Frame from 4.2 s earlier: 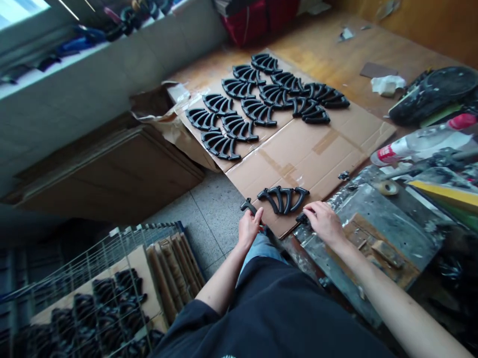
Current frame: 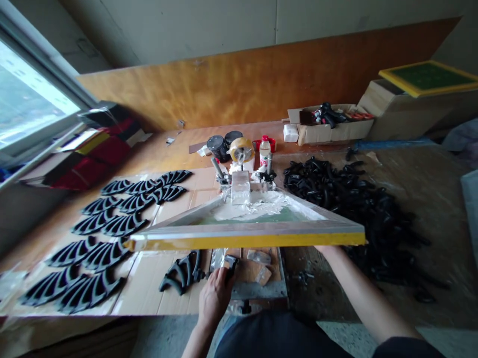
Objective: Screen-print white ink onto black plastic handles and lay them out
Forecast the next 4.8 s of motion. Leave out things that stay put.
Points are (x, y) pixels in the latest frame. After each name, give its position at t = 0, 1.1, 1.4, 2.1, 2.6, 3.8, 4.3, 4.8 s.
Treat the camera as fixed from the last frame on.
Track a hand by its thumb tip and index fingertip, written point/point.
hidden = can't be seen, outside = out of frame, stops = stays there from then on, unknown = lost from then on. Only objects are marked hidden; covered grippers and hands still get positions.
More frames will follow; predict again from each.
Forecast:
small white wiping cloth: hidden (252, 244) (221, 265) (228, 274) (236, 278) hidden hidden hidden
black plastic handle: (229, 266) (229, 268) (228, 270) (225, 277) (229, 270) hidden (293, 245) hidden
left hand: (230, 276)/(229, 275) (227, 281)/(225, 279) (227, 281)/(226, 281) (223, 284)/(226, 285) (226, 283)/(226, 274) (233, 278)/(233, 273) (288, 256)/(289, 245) (242, 270)/(246, 265)

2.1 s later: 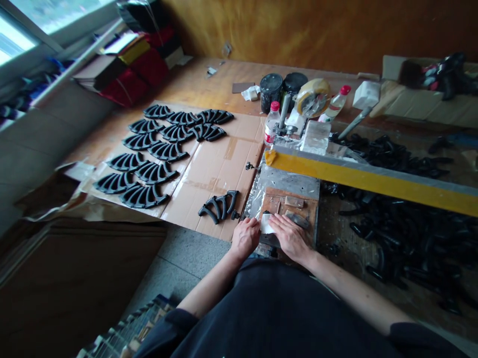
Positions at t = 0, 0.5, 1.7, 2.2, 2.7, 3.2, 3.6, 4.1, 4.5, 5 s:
aluminium screen-printing frame with yellow edge: (358, 172) (358, 172) (358, 172) (358, 172) (358, 172) (358, 172) (377, 170) (354, 214) (376, 182) (323, 214)
small white wiping cloth: (267, 224) (279, 230) hidden hidden hidden hidden hidden hidden hidden hidden
black plastic handle: (261, 225) (265, 220) hidden (341, 221) hidden hidden hidden hidden hidden hidden
black plastic handle: hidden hidden hidden hidden hidden (335, 220) (290, 211) (286, 215) (284, 213) hidden
left hand: (259, 229)/(259, 231) (263, 229)/(262, 223) (271, 228)/(270, 224) (332, 229)/(336, 219) (285, 225)/(287, 222) (255, 213)/(257, 211) (265, 164)/(271, 164) (258, 175)/(273, 173) (268, 157)/(279, 153) (259, 189)/(270, 189)
right hand: (275, 228)/(264, 219) (291, 235)/(282, 231) unknown

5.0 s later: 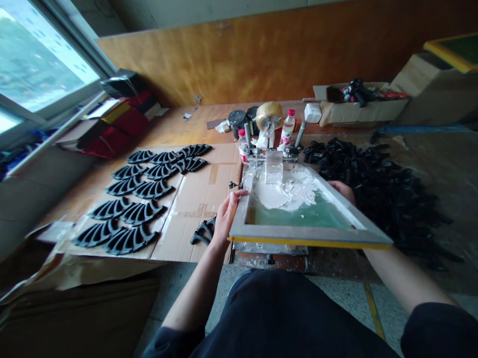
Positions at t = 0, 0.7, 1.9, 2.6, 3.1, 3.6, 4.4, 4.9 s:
aluminium screen-printing frame with yellow edge: (295, 206) (282, 213) (306, 163) (306, 161) (306, 161) (293, 210) (284, 215) (285, 215)
ink-covered squeegee: (274, 166) (274, 217) (270, 147) (270, 147) (270, 147) (270, 147) (280, 219) (272, 199)
black plastic handle: hidden hidden (277, 212) (198, 252) (197, 247) (195, 243) stops
black plastic handle: hidden hidden hidden (312, 197) (276, 211) hidden hidden hidden
left hand: (235, 195)/(247, 195) (252, 221)/(248, 212) (231, 169)/(244, 166) (201, 245)/(207, 253) (213, 206)/(219, 215) (237, 197)/(249, 199) (251, 220)/(249, 214) (251, 219)/(248, 212)
right hand: (323, 181)/(316, 180) (282, 218)/(279, 221) (290, 202)/(294, 203) (314, 194)/(319, 191) (287, 215)/(275, 212) (316, 196)/(312, 196) (288, 219)/(281, 224) (276, 204)/(268, 196)

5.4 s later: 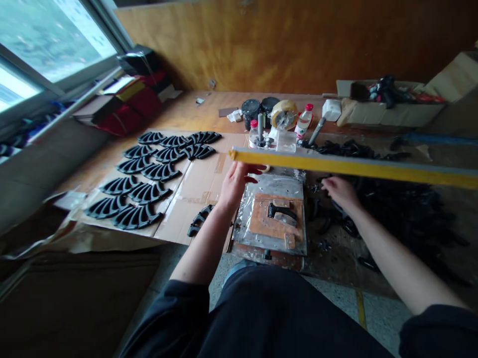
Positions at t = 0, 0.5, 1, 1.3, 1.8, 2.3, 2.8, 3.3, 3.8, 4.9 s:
aluminium screen-printing frame with yellow edge: (321, 164) (314, 157) (314, 157) (314, 157) (314, 157) (314, 157) (314, 157) (314, 157) (314, 157) (301, 205)
fan-shaped bunch of black handles: (201, 219) (201, 219) (186, 221) (174, 207) (167, 199) (170, 189) (184, 159) (193, 162) stops
black plastic handle: (193, 230) (193, 230) (186, 240) (171, 220) (164, 213) (168, 200) (176, 165) hidden hidden hidden
black plastic handle: (282, 210) (241, 226) (220, 203) (222, 201) (226, 206) stops
left hand: (241, 156)/(255, 159) (249, 222)/(260, 229) (197, 235)/(206, 243) (186, 220)/(188, 230) (200, 218)/(193, 211) (201, 209)/(198, 201) (200, 173)/(198, 168) (198, 173)/(194, 166) (226, 188)/(225, 185) (245, 182)/(254, 186)
right hand: (320, 181)/(319, 185) (256, 225)/(259, 225) (211, 215)/(217, 217) (202, 210)/(209, 214) (202, 205)/(208, 209) (200, 204)/(204, 203) (222, 185)/(224, 184) (282, 205)/(280, 201) (331, 225)/(334, 220) (322, 195)/(314, 195)

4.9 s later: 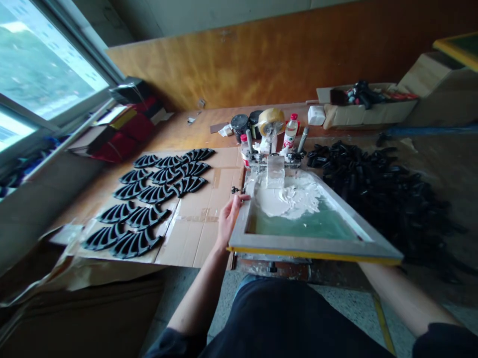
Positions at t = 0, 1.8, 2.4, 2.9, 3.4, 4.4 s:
aluminium screen-printing frame with yellow edge: (299, 211) (308, 173) (306, 168) (306, 168) (291, 222) (286, 221)
ink-covered squeegee: (275, 171) (275, 171) (275, 171) (275, 171) (275, 171) (279, 228)
black plastic handle: hidden (279, 221) (244, 226) (216, 231) stops
black plastic handle: hidden hidden (317, 212) (277, 220) hidden hidden
left hand: (239, 198)/(249, 200) (232, 177)/(246, 178) unknown
right hand: (316, 200)/(310, 200) (295, 209)/(300, 209) (328, 212)/(319, 208) (286, 220)/(276, 218) (325, 189)/(318, 189) (283, 231)/(276, 232)

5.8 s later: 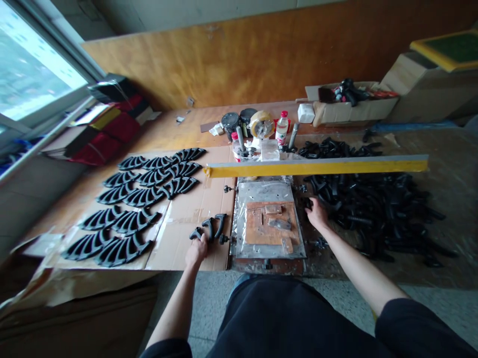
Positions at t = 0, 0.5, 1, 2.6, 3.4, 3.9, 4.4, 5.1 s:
aluminium screen-printing frame with yellow edge: (295, 164) (299, 161) (285, 217) (300, 161) (294, 166) (294, 166) (282, 220) (279, 216)
ink-covered squeegee: (270, 150) (270, 150) (270, 150) (270, 150) (270, 150) (270, 150) (270, 150) (275, 227)
black plastic handle: (308, 205) (268, 217) hidden (274, 216) (191, 242) stops
right hand: (308, 207)/(311, 199) (272, 218)/(265, 215) (310, 190)/(307, 188) (297, 193)/(299, 195) (359, 215)/(354, 216) (279, 220)/(268, 217) unknown

